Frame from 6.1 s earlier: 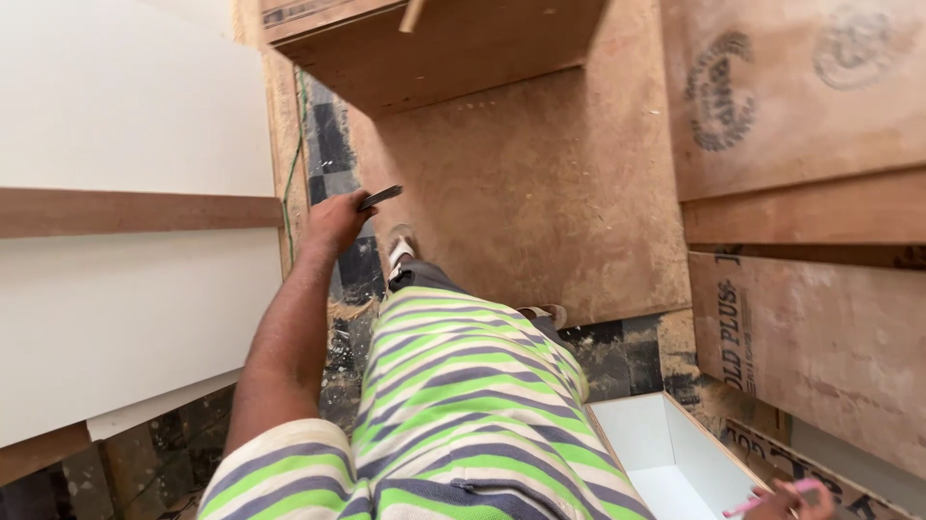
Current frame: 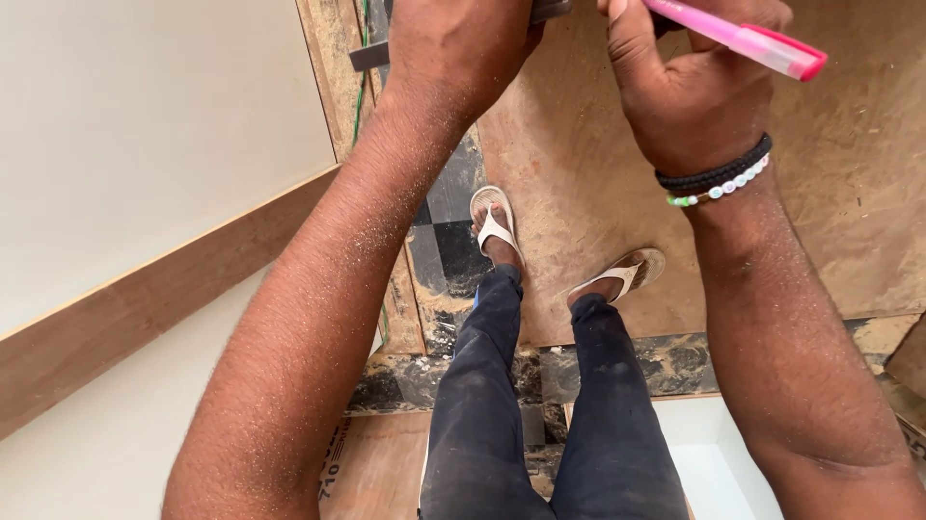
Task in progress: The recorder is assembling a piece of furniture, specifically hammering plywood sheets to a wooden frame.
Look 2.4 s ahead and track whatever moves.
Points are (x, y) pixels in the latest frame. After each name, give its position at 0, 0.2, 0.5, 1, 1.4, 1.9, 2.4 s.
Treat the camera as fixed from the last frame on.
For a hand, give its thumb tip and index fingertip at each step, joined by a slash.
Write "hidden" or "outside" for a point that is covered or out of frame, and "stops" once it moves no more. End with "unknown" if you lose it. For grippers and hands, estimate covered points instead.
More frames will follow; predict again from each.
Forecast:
pink pen: (731, 35) (758, 8) (752, 37) (744, 78) (680, 37) outside outside
right hand: (637, 2)/(641, 1) (653, 1)/outside outside (674, 77)/(631, 85) outside outside outside

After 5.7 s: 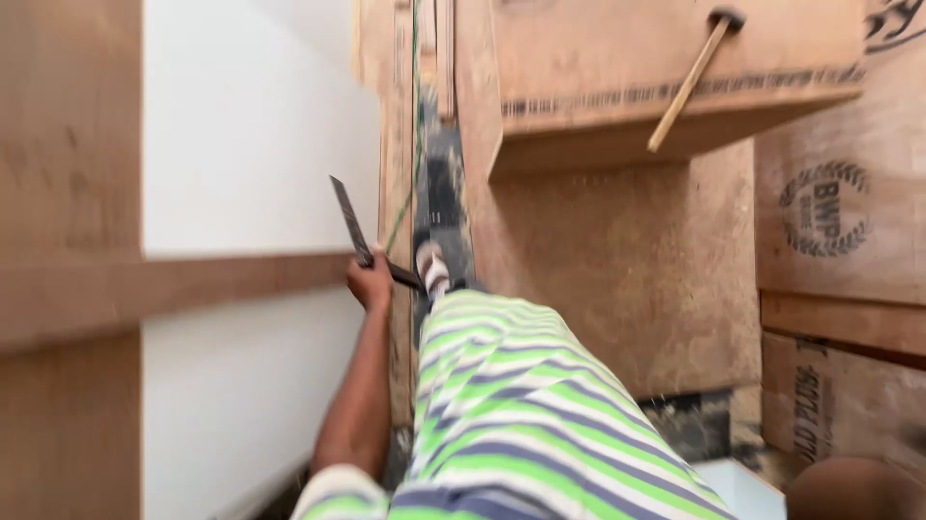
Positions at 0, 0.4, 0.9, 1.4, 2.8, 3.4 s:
black metal try square: (359, 243) (504, 113) (743, 14) (763, 24) hidden (769, 12)
long plywood strip with one white face: (174, 289) (174, 289) (174, 289) (174, 289) (61, 327) outside
left hand: (379, 240)/(377, 259) (504, 145)/(505, 158) (473, 196)/(453, 203) (490, 361)/(479, 380) outside outside
right hand: (697, 292)/(719, 221) (521, 214)/(520, 159) (707, 71)/(726, 71) (754, 59)/(780, 57) (362, 0)/outside outside

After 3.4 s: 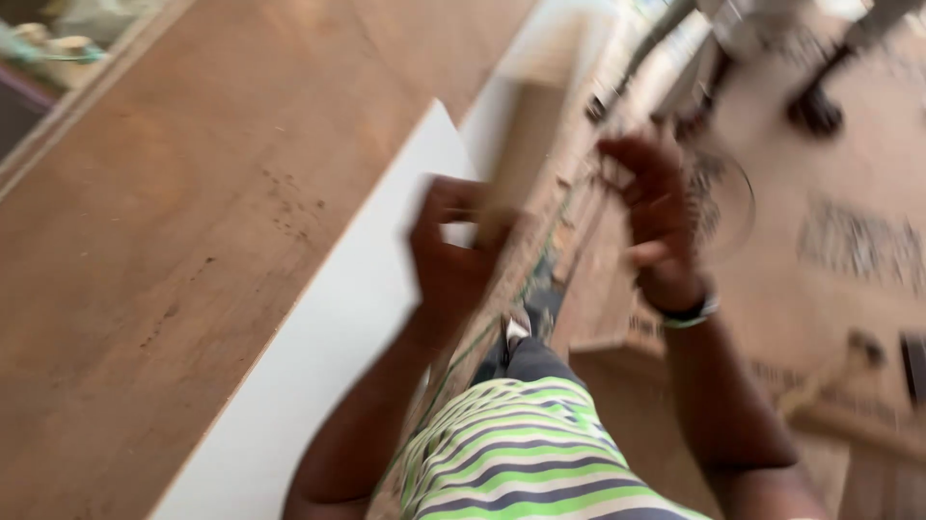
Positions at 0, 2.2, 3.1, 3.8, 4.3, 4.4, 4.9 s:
long plywood strip with one white face: (518, 152) (761, 382) (711, 297) (713, 316) (710, 306) stops
left hand: (518, 220)/(483, 211) (838, 371)/(813, 366) (658, 372)/(635, 381) (691, 379)/(665, 383) (680, 360)/(661, 366) (680, 358)/(663, 366) (673, 356)/(656, 361)

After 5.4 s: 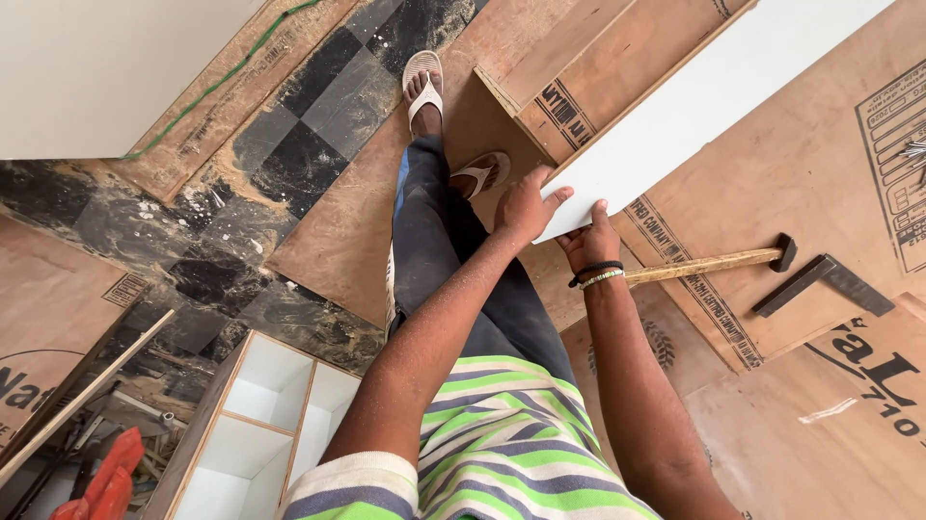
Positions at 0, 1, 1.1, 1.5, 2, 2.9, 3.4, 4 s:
long plywood strip with one white face: (702, 105) (703, 100) (703, 100) (705, 95) (695, 92) (649, 139) (635, 152) (704, 95)
left hand: (572, 190)/(550, 174) (568, 186)/(551, 171) (568, 186)/(549, 168) (567, 186)/(550, 167) (566, 187)/(545, 171) (567, 190)/(537, 176) (559, 193)/(524, 176) (563, 189)/(536, 178)
right hand: (604, 202)/(577, 201) (604, 197)/(578, 197) (604, 197)/(577, 197) (605, 197)/(580, 194) (606, 194)/(579, 190) (651, 168)/(651, 170) (639, 114)/(659, 98) (634, 115)/(651, 99)

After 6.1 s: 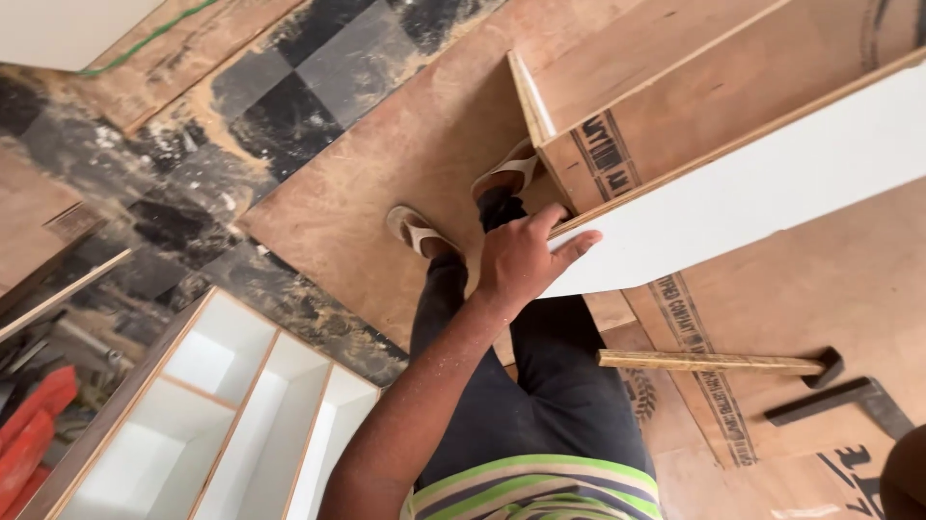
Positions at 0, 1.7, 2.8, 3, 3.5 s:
long plywood strip with one white face: (745, 192) (911, 94) (853, 127) stops
wooden-handled hammer: (716, 364) (716, 364) (716, 364) (716, 364) (776, 379)
left hand: (598, 241)/(560, 225) (595, 252)/(552, 248) (461, 286)/(434, 240) (426, 354)/(403, 312) outside/(644, 502)
right hand: (823, 211)/(842, 189) outside (698, 360)/(739, 367) (705, 348)/(667, 356) (791, 377)/(772, 371)

